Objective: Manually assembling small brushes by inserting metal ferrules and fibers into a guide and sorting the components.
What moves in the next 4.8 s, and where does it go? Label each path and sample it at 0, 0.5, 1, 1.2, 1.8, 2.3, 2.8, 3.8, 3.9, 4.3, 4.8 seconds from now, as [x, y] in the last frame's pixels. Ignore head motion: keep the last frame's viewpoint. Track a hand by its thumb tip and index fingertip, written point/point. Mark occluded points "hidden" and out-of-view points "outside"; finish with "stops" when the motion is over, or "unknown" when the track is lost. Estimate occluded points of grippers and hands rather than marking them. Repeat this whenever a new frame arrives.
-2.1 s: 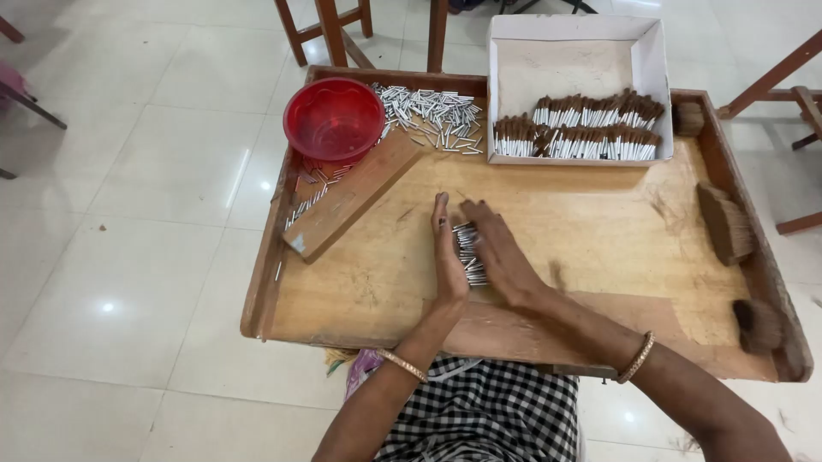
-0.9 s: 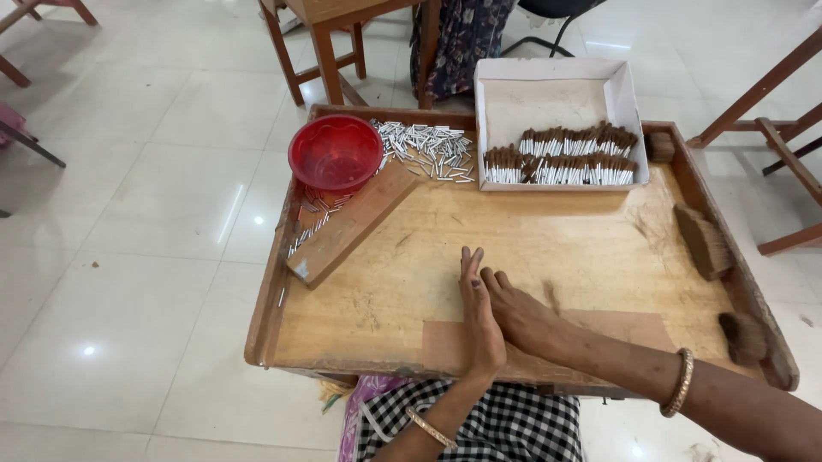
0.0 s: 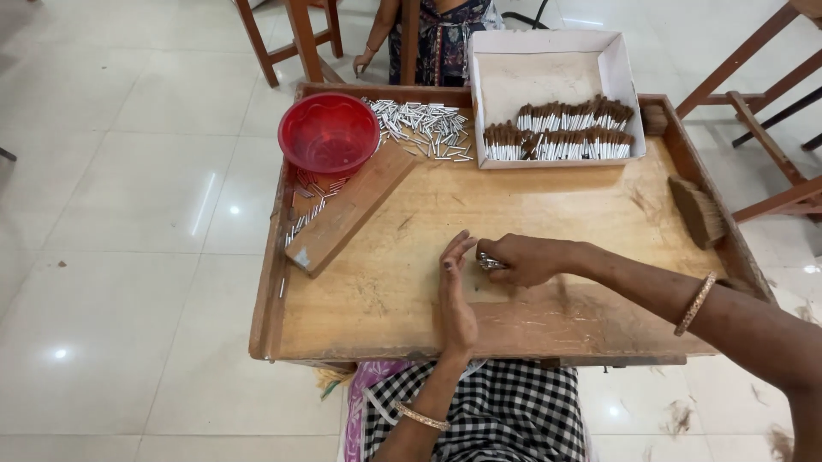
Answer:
bundle of metal-ferruled brush heads: [489, 261] [496, 262] [504, 264] [507, 265] [539, 305] [491, 252] [552, 339] [584, 354] [586, 357] [589, 356] [577, 351]
left hand: [447, 264]/[472, 237] [430, 274]/[458, 244] [434, 277]/[457, 256] [475, 286]/[481, 269] [537, 305]/[544, 291] [461, 296]/[468, 289] [547, 327]/[556, 328] [575, 344]/[583, 343] [568, 341]/[580, 347] [571, 346]/[583, 340] [550, 338]/[565, 337]
right hand: [491, 277]/[495, 265] [501, 240]/[497, 231] [500, 239]/[499, 234] [497, 285]/[496, 271] [530, 313]/[527, 297] [498, 251]/[494, 237] [533, 342]/[531, 325] [549, 353]/[557, 309] [548, 357]/[568, 304] [553, 352]/[574, 309] [552, 343]/[566, 320]

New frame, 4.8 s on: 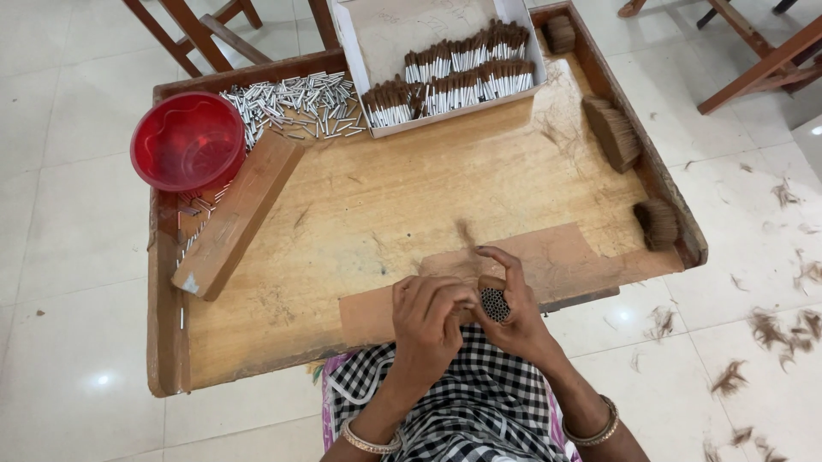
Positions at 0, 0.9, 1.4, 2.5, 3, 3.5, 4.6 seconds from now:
bundle of metal-ferruled brush heads: [493, 303] [492, 315] [491, 321] [528, 279] hidden hidden hidden
left hand: [456, 298]/[468, 295] [458, 295]/[463, 292] [476, 297]/[477, 299] [484, 325]/[488, 317] [360, 287]/[361, 290] unknown
right hand: [472, 297]/[476, 274] [471, 312]/[469, 286] [471, 316]/[477, 269] [509, 262]/[511, 255] [406, 66]/[405, 47] [394, 65]/[373, 65] [504, 186]/[520, 135]

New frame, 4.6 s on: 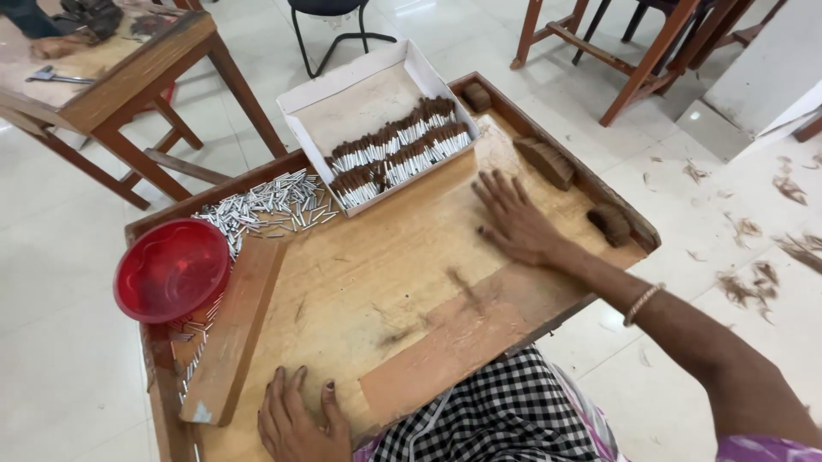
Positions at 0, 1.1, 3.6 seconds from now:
long wooden block: [235, 330] [235, 330] [348, 329]
left hand: [326, 383]/[294, 369] [280, 411]/[237, 399] [397, 381]/[346, 335]
right hand: [478, 230]/[475, 183] [463, 298]/[456, 250] unknown

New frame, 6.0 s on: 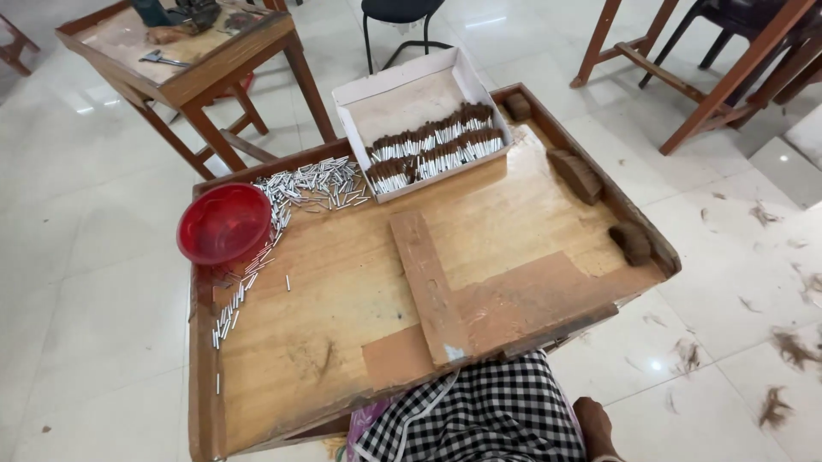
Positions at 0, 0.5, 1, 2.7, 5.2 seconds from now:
right hand: [581, 403]/[580, 410] [563, 396]/[565, 399] [550, 386]/[553, 383] [667, 380]/[675, 359] [499, 315]/[480, 303]

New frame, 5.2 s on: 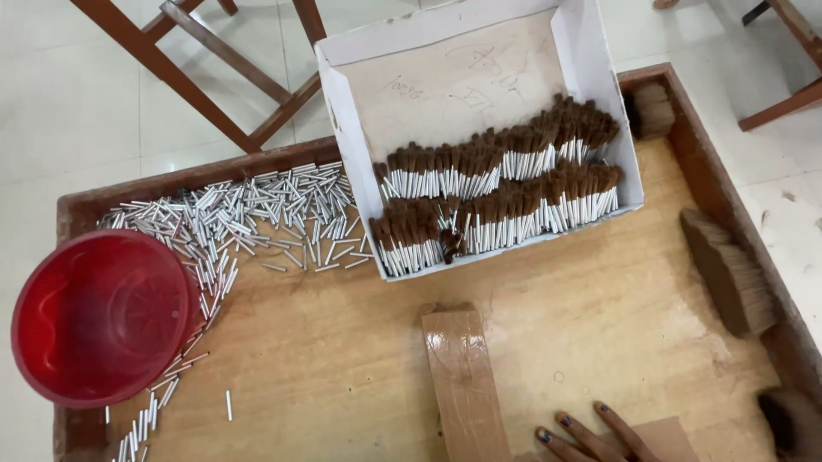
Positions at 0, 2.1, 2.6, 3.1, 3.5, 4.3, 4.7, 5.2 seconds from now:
right hand: outside/[541, 440] [562, 419]/[541, 406] outside/[567, 455] outside outside outside outside outside

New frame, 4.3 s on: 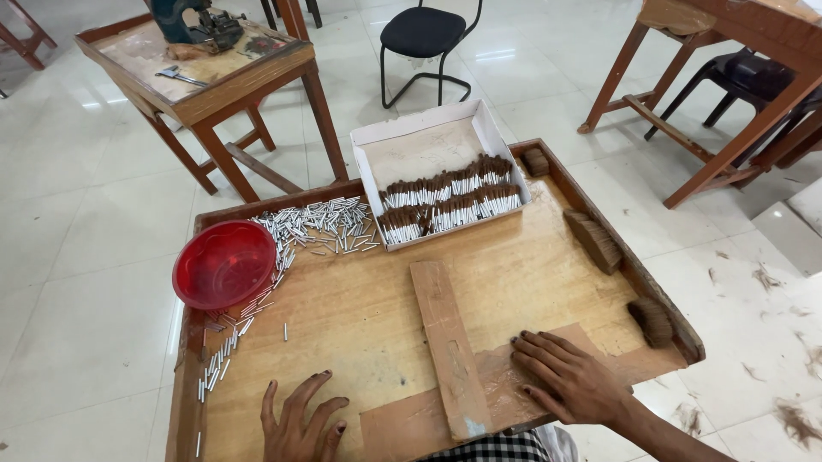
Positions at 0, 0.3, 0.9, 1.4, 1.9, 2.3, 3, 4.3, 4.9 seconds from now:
white cardboard box of brush heads: [439, 175] [439, 175] [439, 175] [439, 175] [439, 175] [439, 175] [435, 167] [413, 326] [403, 335]
left hand: [342, 417]/[340, 402] [343, 417]/[341, 401] [342, 416]/[342, 401] [344, 416]/[342, 402] [344, 415]/[343, 403] [360, 324]/[352, 294] [366, 210]/[370, 203] [279, 287]/[319, 268] [276, 315]/[306, 281]
right hand: [525, 388]/[517, 352] [526, 387]/[517, 351] [527, 384]/[516, 350] [525, 385]/[517, 350] [525, 383]/[517, 350] [525, 244]/[518, 230] [508, 161]/[518, 152] outside/[377, 450] [330, 320]/[322, 314]

